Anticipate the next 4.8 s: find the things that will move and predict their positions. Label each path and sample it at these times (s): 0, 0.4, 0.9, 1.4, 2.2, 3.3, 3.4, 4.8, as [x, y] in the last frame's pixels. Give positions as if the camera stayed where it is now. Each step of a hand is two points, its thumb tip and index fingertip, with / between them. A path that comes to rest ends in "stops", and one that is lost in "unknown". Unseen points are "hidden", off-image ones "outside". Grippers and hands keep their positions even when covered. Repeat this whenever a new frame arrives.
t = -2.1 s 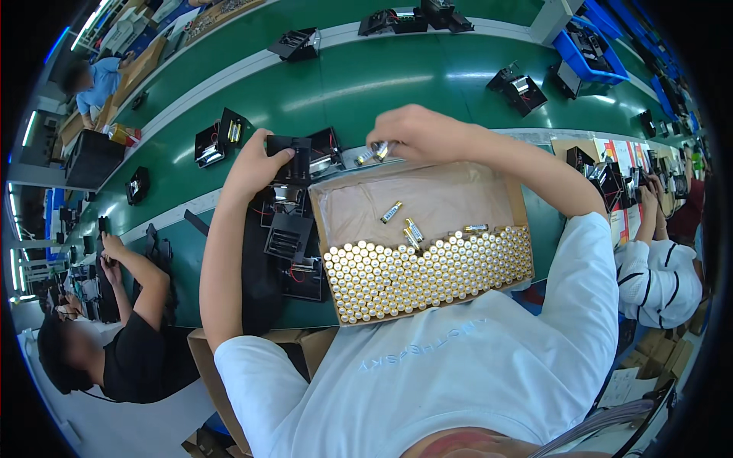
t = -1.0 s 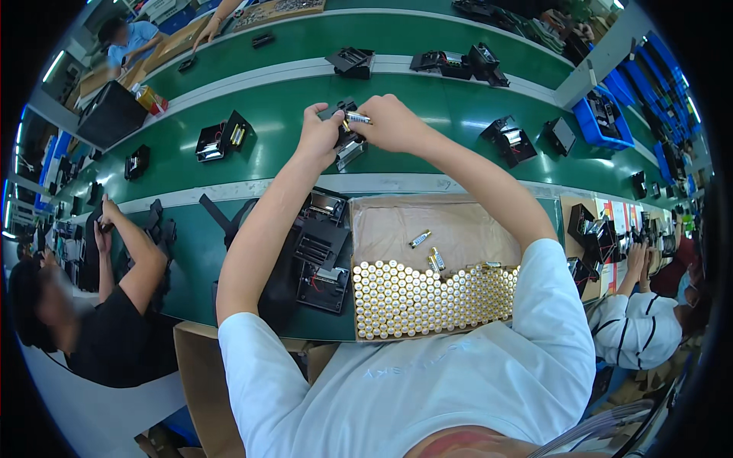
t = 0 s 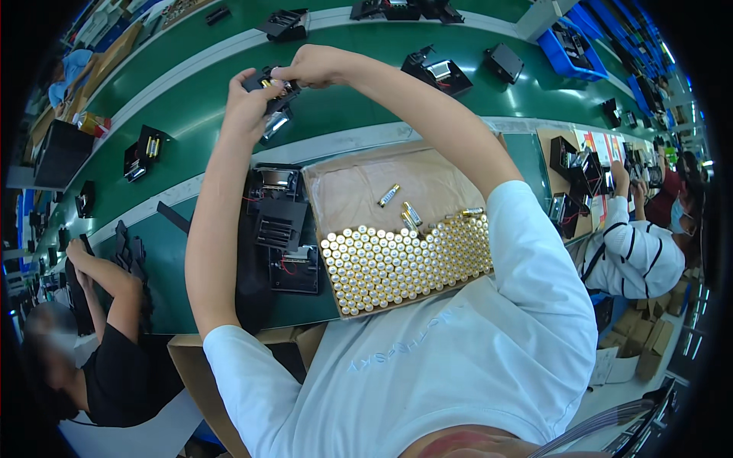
black plastic housing with battery compartment: [273, 101] [266, 107] [195, 137] [129, 179] stops
black plastic housing with battery compartment: [438, 72] [438, 72] [438, 72] [406, 83] [338, 88] [298, 96] [298, 94] [171, 146]
handful of gold AA batteries: [405, 212] [405, 212] [404, 193] [397, 186] [347, 154] [319, 65] [322, 55] hidden
left hand: [283, 88]/[259, 74] [264, 94]/[242, 77] [262, 85]/[250, 61] [337, 81]/[352, 50] [316, 81]/[310, 72] [285, 73]/[276, 69] [286, 73]/[275, 69] [251, 83]/[224, 64]
right hand: [279, 79]/[297, 91] [350, 148]/[375, 144] [404, 203]/[421, 203] [392, 192]/[411, 202] [342, 161]/[359, 160] [303, 71]/[298, 61] [301, 67]/[297, 59] [331, 243]/[342, 226]

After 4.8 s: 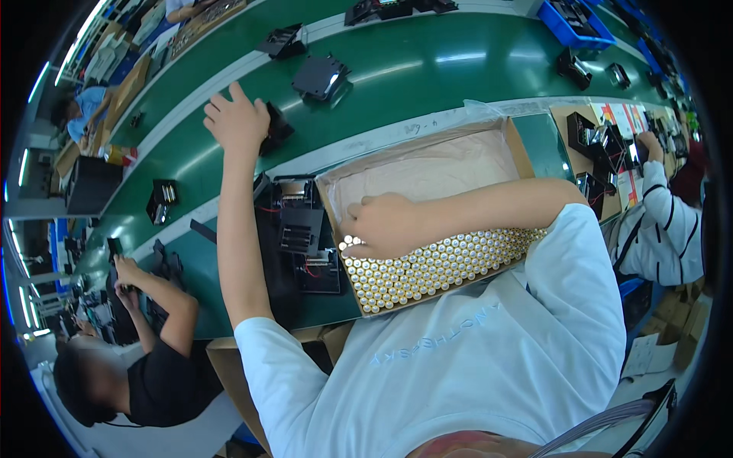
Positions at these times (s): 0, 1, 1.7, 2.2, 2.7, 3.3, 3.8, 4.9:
black plastic housing with battery compartment: [320, 78] [350, 93] [306, 104] [303, 110] [295, 111] [288, 110] [271, 131] [190, 186]
black plastic housing with battery compartment: [574, 69] [574, 69] [574, 69] [574, 69] [574, 69] [574, 69] [574, 69] [456, 67]
handful of gold AA batteries: [349, 243] [333, 251] [330, 118] [320, 107] [318, 103] [337, 96] hidden hidden
left hand: [259, 103]/[230, 91] [350, 86]/[334, 65] [304, 89]/[292, 85] [285, 90]/[289, 88] [294, 97]/[278, 92] [302, 106]/[279, 90] [262, 112]/[241, 100] [406, 56]/[407, 53]
right hand: [349, 245]/[362, 228] [336, 260]/[339, 241] [321, 116]/[335, 126] [298, 98]/[323, 102] [301, 100]/[306, 89] [300, 91]/[321, 101] [397, 206]/[385, 191] [437, 51]/[443, 52]

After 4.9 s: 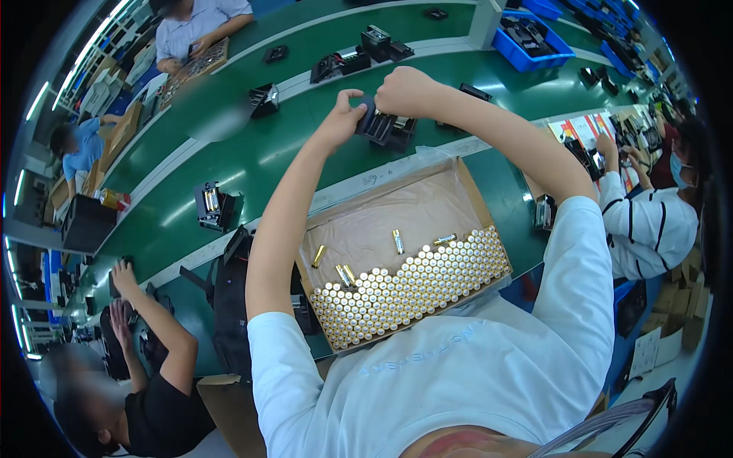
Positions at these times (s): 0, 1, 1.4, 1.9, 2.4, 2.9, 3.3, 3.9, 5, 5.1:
black plastic housing with battery compartment: [386, 126] [327, 159] [314, 171] [284, 184] [279, 175] [168, 248] stops
black plastic housing with battery compartment: [472, 96] [472, 96] [472, 96] [472, 96] [472, 96] [472, 96] [345, 150] [333, 146] [284, 161] [283, 162]
handful of gold AA batteries: [346, 275] [346, 275] [346, 275] [346, 275] [346, 275] [351, 274] [358, 180] [364, 126] [305, 150] [299, 156]
left hand: [366, 110]/[368, 106] [330, 116]/[338, 116] [313, 116]/[324, 119] [317, 130]/[306, 125] [286, 139]/[268, 127] [338, 126]/[328, 113] [357, 121]/[351, 104] [336, 130]/[333, 124] [287, 138]/[278, 137] [285, 139]/[275, 138]
right hand: [391, 103]/[397, 103] [346, 138]/[366, 131] [324, 124]/[332, 112] [321, 123]/[337, 123] [328, 207]/[324, 203] [351, 266]/[347, 264] [367, 185]/[372, 180] [369, 127]/[375, 124] [305, 159]/[327, 156] [303, 161]/[323, 154]

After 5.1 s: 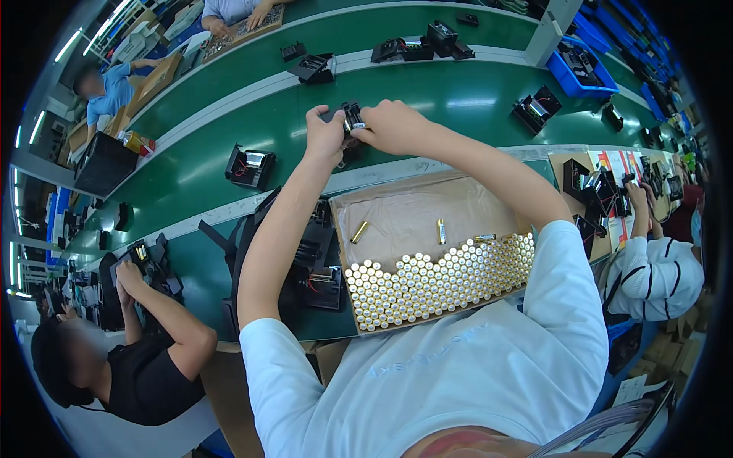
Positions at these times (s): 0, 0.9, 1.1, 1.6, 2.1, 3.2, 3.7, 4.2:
black plastic housing with battery compartment: [349, 126] [316, 137] [317, 140] [317, 149] [310, 150] [179, 193] stops
black plastic housing with battery compartment: [535, 109] [535, 109] [535, 109] [535, 109] [535, 109] [535, 109] [446, 96] [398, 104]
handful of gold AA batteries: [360, 126] [343, 123] [341, 121] hidden hidden hidden hidden hidden
handful of gold AA batteries: hidden hidden hidden hidden hidden [381, 279] [370, 270] [402, 123]
left hand: [341, 109]/[329, 107] [336, 114]/[323, 106] [336, 116]/[318, 106] [324, 119]/[301, 106] [305, 124]/[292, 109] [392, 107]/[380, 93] [436, 105]/[421, 86] [378, 97]/[372, 87]
right hand: [359, 133]/[380, 131] [321, 102]/[341, 99] [329, 92]/[351, 97] [350, 131]/[363, 144] [403, 239]/[402, 237] [383, 282]/[387, 268] [378, 278]/[382, 268] [397, 114]/[413, 124]

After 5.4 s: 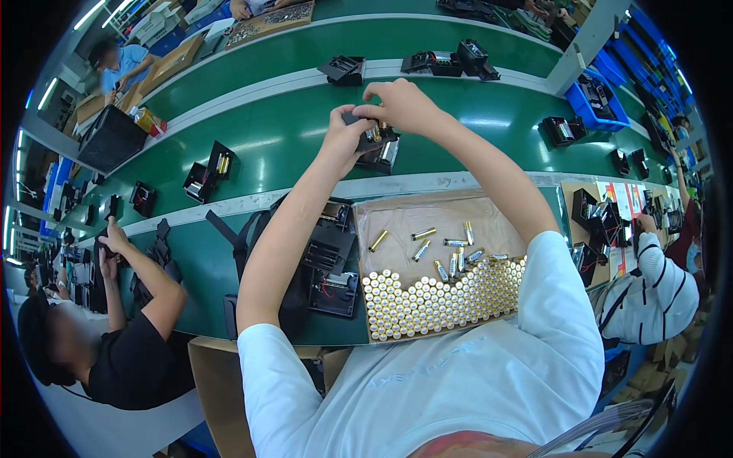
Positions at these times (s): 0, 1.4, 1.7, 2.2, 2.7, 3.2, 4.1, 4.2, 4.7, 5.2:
black plastic housing with battery compartment: [376, 143] [207, 183] stops
black plastic housing with battery compartment: [331, 271] [326, 273] [314, 271] [362, 124] [330, 138] [334, 145] [325, 143] [323, 143] [324, 137] [172, 192]
handful of gold AA batteries: [378, 129] [409, 172] [412, 167] [394, 99] [318, 103] [324, 131] [333, 134] [331, 133] [328, 130] hidden
left hand: [370, 120]/[356, 108] [316, 270]/[309, 254] [297, 275]/[290, 248] [331, 110]/[329, 96] [303, 107]/[313, 109] [314, 123]/[304, 122] [324, 121]/[310, 118] [323, 123]/[309, 117] [326, 131]/[304, 113] [287, 128]/[270, 108]
right hand: [357, 111]/[376, 108] [390, 163]/[388, 168] [391, 157]/[389, 160] [377, 91]/[382, 92] [311, 110]/[317, 105] [328, 123]/[330, 125] [313, 105]/[309, 101] [309, 105]/[306, 101] [334, 126]/[335, 129] [447, 260]/[421, 257]

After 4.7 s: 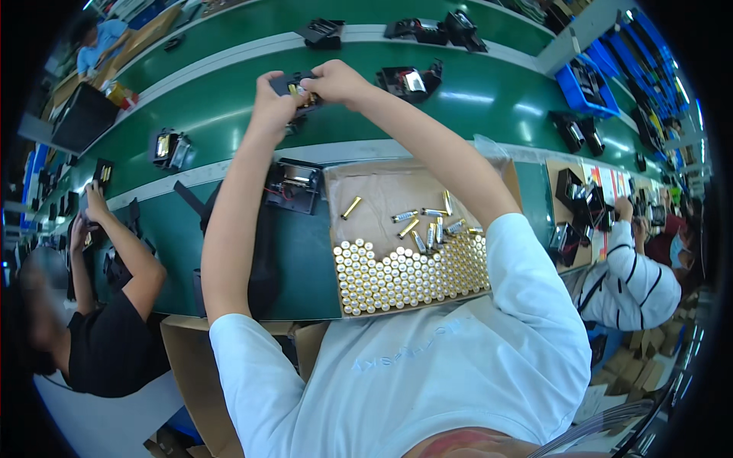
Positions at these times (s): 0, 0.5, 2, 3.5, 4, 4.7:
black plastic housing with battery compartment: [295, 97] [134, 164] stops
black plastic housing with battery compartment: [409, 81] [409, 81] [381, 87] [298, 104] [287, 107] [279, 100]
handful of gold AA batteries: hidden [401, 220] [389, 115] [332, 83] [328, 79] [331, 72]
left hand: [300, 95]/[277, 77] [259, 93]/[242, 72] [330, 78]/[332, 75] [307, 74]/[307, 78] [304, 81]/[292, 82] [315, 88]/[289, 78]
right hand: [308, 90]/[310, 93] [425, 232]/[398, 228] [391, 129]/[395, 135] [324, 94]/[330, 93] [324, 90]/[324, 79] [330, 74]/[327, 73]

